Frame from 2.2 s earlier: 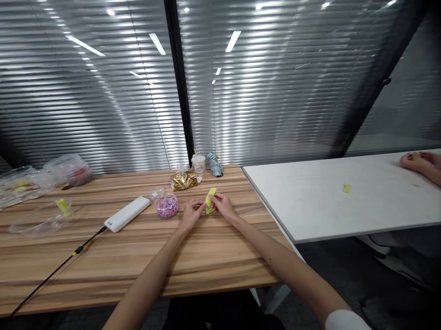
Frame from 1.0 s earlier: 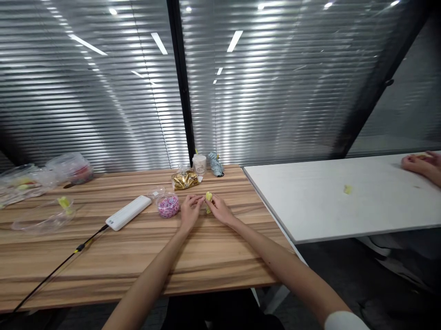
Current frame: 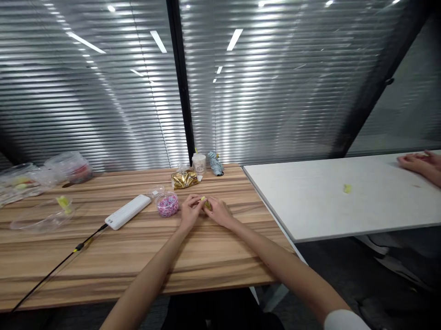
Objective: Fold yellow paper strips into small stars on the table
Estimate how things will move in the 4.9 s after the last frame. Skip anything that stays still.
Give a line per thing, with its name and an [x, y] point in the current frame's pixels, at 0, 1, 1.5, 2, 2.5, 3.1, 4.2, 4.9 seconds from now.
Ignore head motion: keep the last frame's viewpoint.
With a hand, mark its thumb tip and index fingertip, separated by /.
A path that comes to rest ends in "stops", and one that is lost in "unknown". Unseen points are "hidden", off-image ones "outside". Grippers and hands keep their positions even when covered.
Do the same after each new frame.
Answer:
left hand: [205, 201]/[206, 199] [201, 198]/[199, 196] [199, 197]/[199, 196] [200, 198]/[199, 198] [202, 199]/[201, 199] [200, 198]/[201, 196] [202, 199]/[199, 189] [200, 201]/[201, 199]
right hand: [204, 206]/[203, 204] [206, 205]/[202, 199] [207, 205]/[202, 201] [207, 205]/[199, 195] [208, 207]/[201, 199] [209, 201]/[205, 197] [206, 198]/[202, 201] [204, 202]/[200, 206]

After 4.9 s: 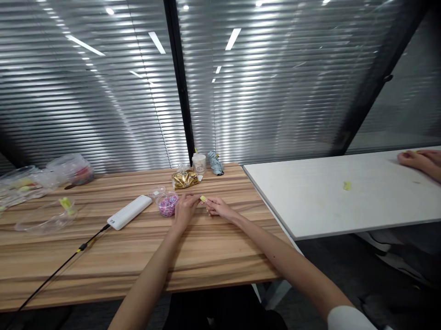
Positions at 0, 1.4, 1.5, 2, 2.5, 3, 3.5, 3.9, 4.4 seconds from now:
left hand: [200, 201]/[202, 198] [206, 207]/[204, 200] [205, 207]/[204, 201] [206, 207]/[204, 205] [206, 202]/[207, 208] [202, 198]/[203, 204] [201, 198]/[203, 201] [194, 194]/[201, 201] [192, 193]/[202, 203]
right hand: [205, 201]/[201, 205] [208, 207]/[203, 207] [208, 208]/[204, 207] [207, 206]/[206, 206] [210, 199]/[208, 199] [212, 192]/[209, 195] [213, 193]/[209, 194] [210, 202]/[207, 202] [211, 205]/[206, 205]

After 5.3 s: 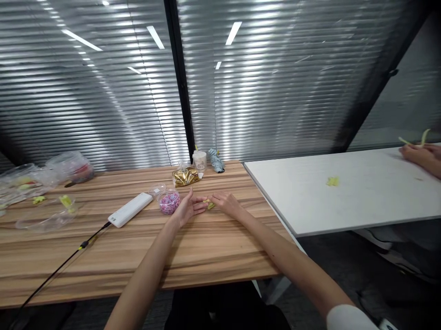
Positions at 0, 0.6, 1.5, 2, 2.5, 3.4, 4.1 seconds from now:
left hand: [193, 190]/[205, 199] [205, 197]/[210, 200] [205, 199]/[205, 193] [206, 200]/[205, 197] [205, 202]/[204, 199] [203, 196]/[202, 199] [197, 192]/[197, 193]

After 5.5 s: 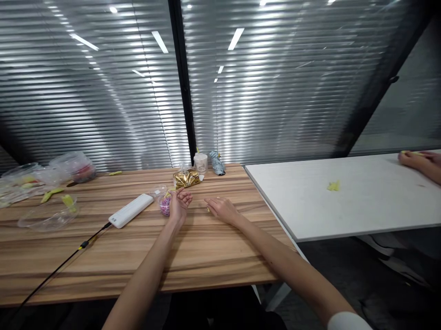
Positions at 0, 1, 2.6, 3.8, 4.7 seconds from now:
folded yellow paper strip: hidden hidden [209, 210] [220, 203] [215, 196]
loose yellow paper strip: [170, 194] [170, 193] [42, 206] [64, 215] [64, 215]
left hand: [171, 189]/[183, 189] [176, 190]/[182, 188] [54, 201]/[55, 215] [218, 203]/[221, 205] [211, 194]/[212, 194]
right hand: [208, 206]/[204, 201] [208, 207]/[204, 202] [210, 205]/[206, 201] [238, 184]/[234, 182] [218, 193]/[219, 198]

